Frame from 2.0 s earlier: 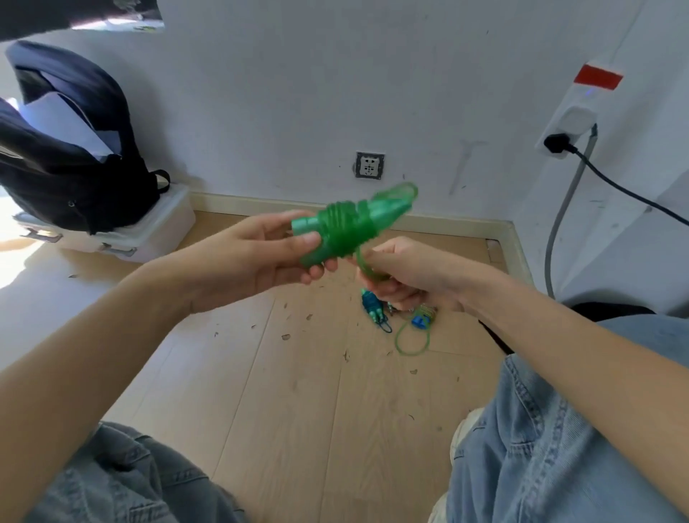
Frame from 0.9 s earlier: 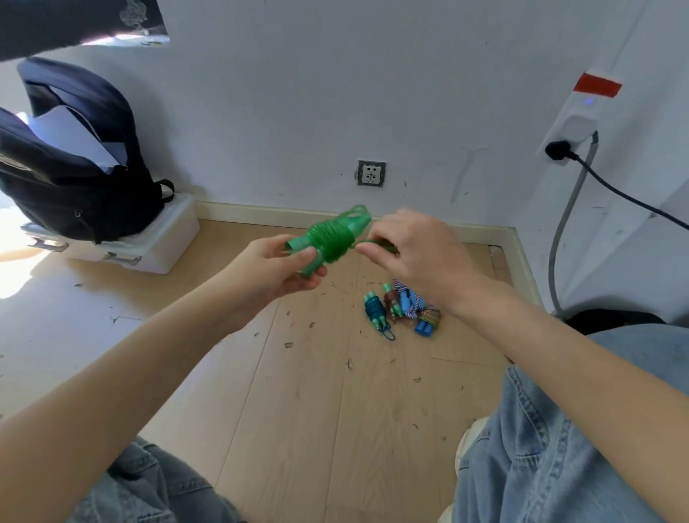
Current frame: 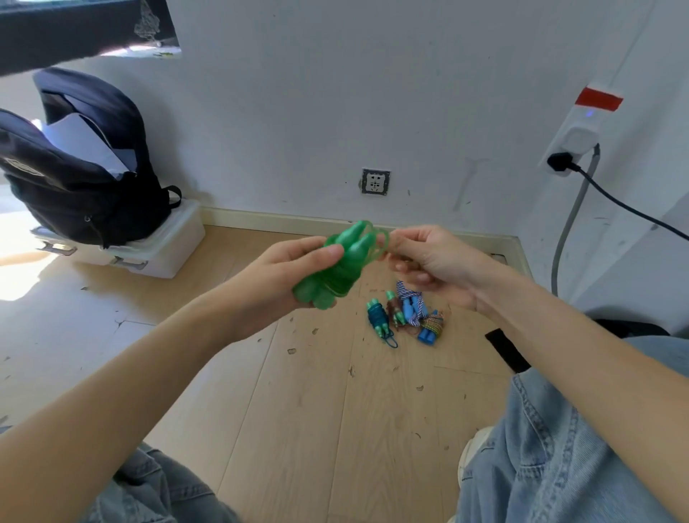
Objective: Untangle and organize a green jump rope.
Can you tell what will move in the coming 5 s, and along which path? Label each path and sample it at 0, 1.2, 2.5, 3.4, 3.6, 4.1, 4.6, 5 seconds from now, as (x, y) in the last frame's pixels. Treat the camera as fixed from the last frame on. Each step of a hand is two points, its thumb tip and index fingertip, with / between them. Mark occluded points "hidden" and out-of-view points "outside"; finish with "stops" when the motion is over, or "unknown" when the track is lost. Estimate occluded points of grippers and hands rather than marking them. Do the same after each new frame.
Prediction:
green jump rope: (339, 266) (322, 265) (330, 298) (339, 286) (370, 285) (377, 336) (375, 352) (355, 361)
left hand: (348, 252)/(363, 259) (320, 241)/(341, 246) (342, 285)/(344, 279) (352, 275)/(341, 267) (384, 281)/(375, 269) (393, 313)/(392, 295) (389, 338)/(387, 339) (370, 334)/(365, 337)
right hand: (376, 241)/(370, 261) (356, 242)/(353, 232) (358, 272)/(355, 263) (359, 258)/(360, 257) (410, 250)/(409, 248) (398, 290)/(400, 292) (393, 335)/(394, 332) (413, 336)/(408, 329)

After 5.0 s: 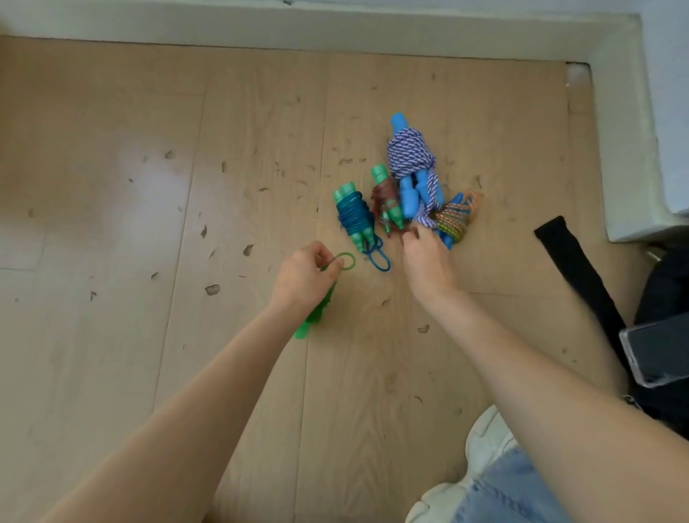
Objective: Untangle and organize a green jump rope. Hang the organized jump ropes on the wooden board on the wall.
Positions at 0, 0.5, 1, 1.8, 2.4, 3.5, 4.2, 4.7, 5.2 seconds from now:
green jump rope: (317, 308) (333, 307) (341, 288) (362, 276) (388, 274) (374, 287) (356, 255) hidden hidden
teal jump rope with green handles: (355, 215) (355, 215) (341, 212) (374, 257) (399, 258) (383, 270) hidden hidden hidden
reddish-brown jump rope with green handles: (386, 198) (389, 206) (380, 214) (405, 272) (427, 260) (409, 280) (388, 234) hidden hidden
purple-white striped jump rope with blue handles: (412, 165) (412, 165) (412, 165) (412, 165) (412, 165) (412, 165) (406, 152) hidden hidden
multicolored jump rope with blue handles: (453, 219) (453, 219) (453, 219) (453, 219) (447, 224) (449, 259) (425, 254) hidden hidden
left hand: (341, 256)/(333, 264) (348, 258)/(345, 258) (357, 241)/(360, 237) (392, 227)/(385, 242) (419, 227)/(410, 236) (398, 237)/(391, 248) (375, 214)/(367, 223) unknown
right hand: (416, 246)/(407, 230) (372, 279)/(382, 264) (372, 248)/(372, 244) (428, 245)/(427, 221) (471, 195)/(480, 190) (448, 213)/(455, 220) (408, 203)/(413, 209) unknown

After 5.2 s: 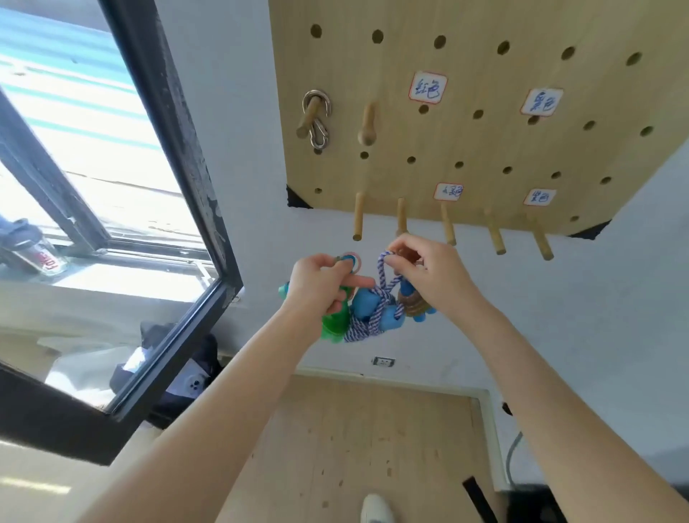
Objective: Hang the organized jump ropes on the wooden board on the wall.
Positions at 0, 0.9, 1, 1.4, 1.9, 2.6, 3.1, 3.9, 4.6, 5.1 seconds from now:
green jump rope: (335, 321) (387, 268) (380, 267) (305, 262) (322, 267) (308, 261) (374, 271) (427, 275) (423, 278) (421, 279)
teal jump rope with green handles: hidden hidden hidden hidden hidden hidden (364, 249) (421, 256) (434, 259) (439, 261)
reddish-brown jump rope with green handles: (380, 357) (383, 247) (386, 251) (327, 275) (346, 275) (339, 263) (399, 268) (449, 265) (453, 274) (472, 278)
purple-white striped jump rope with blue handles: (372, 313) (399, 249) (400, 237) stops
multicolored jump rope with blue handles: (415, 303) (419, 234) (422, 229) (355, 273) (367, 263) (358, 236) stops
left hand: (344, 261)/(343, 266) (376, 235)/(379, 236) (368, 235)/(371, 238) (326, 243)/(326, 237) (347, 237)/(347, 240) (331, 233)/(331, 233) (398, 235)/(393, 240) (440, 233)/(442, 237) (444, 239)/(443, 240) (444, 246)/(446, 240)
right hand: (382, 254)/(385, 260) (408, 198)/(408, 203) (419, 204)/(416, 208) (351, 229)/(351, 233) (348, 230)/(348, 228) (377, 206)/(372, 202) (402, 240)/(401, 237) (446, 235)/(446, 231) (456, 238)/(457, 227) (452, 244)/(456, 239)

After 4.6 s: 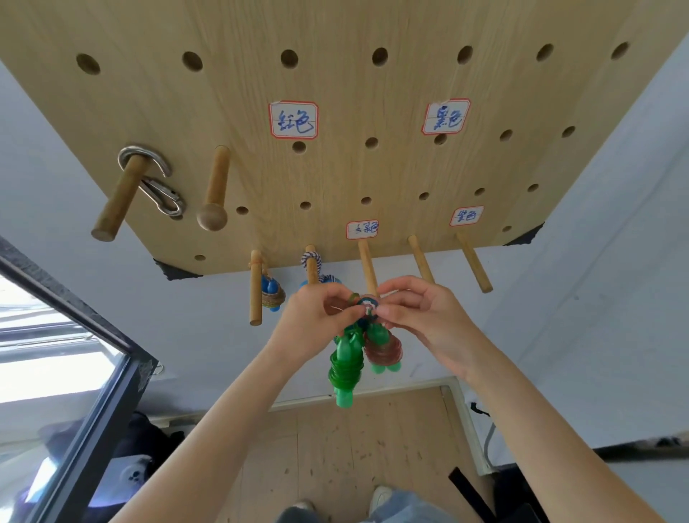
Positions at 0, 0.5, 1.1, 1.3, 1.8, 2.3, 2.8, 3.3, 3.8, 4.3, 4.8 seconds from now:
green jump rope: (346, 367) (340, 379) (326, 381) (324, 380) (323, 374) (318, 363) (300, 366) (362, 367) (392, 350) (402, 352) (448, 340)
teal jump rope with green handles: (355, 336) (360, 348) (345, 347) (346, 349) (341, 341) (337, 332) (317, 333) (375, 341) (432, 314) (434, 287) (420, 263)
reddish-brown jump rope with green handles: (382, 348) (405, 354) (410, 317) (411, 322) (424, 318) (384, 332) (363, 279) stops
left hand: (362, 307)/(362, 307) (363, 322)/(362, 319) (356, 328)/(354, 322) (352, 328)/(354, 321) (347, 317)/(344, 313) (337, 307)/(330, 303) (324, 313)/(318, 308) (374, 311)/(370, 310) (398, 294)/(402, 303) (406, 300)/(411, 309) (450, 297)/(457, 304)
right hand: (374, 313)/(374, 295) (373, 316)/(375, 312) (382, 320)/(379, 300) (383, 322)/(372, 318) (394, 280)/(395, 280) (370, 298)/(378, 295) (386, 280)/(373, 262) (397, 304)/(392, 302) (438, 293)/(441, 294) (415, 256)/(424, 256) (457, 307)/(456, 305)

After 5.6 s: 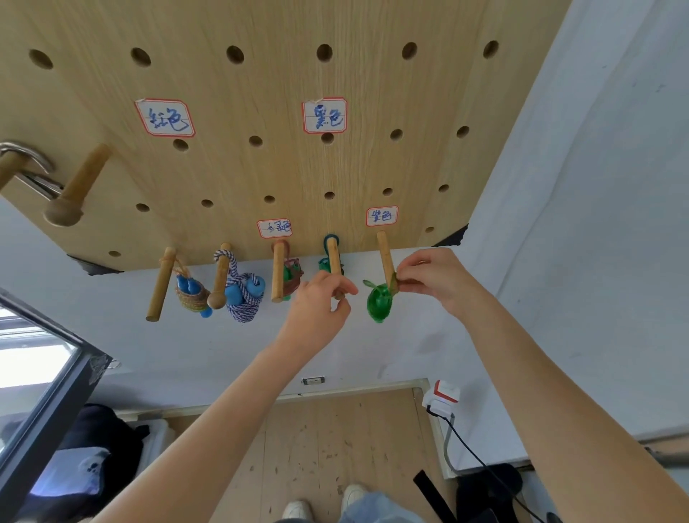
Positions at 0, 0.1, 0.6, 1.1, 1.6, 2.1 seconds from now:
green jump rope: (379, 303) (385, 308) (392, 304) (376, 277) (372, 270) (372, 270)
left hand: (340, 297)/(354, 289) (341, 297)/(354, 288) (340, 297)/(355, 288) (303, 284)/(318, 273) (235, 266)/(228, 247) (176, 274)/(173, 265)
right hand: (399, 277)/(398, 274) (397, 280)/(399, 276) (385, 278)/(392, 270) (369, 240)/(367, 244) (270, 264)/(269, 247) (276, 258)/(269, 253)

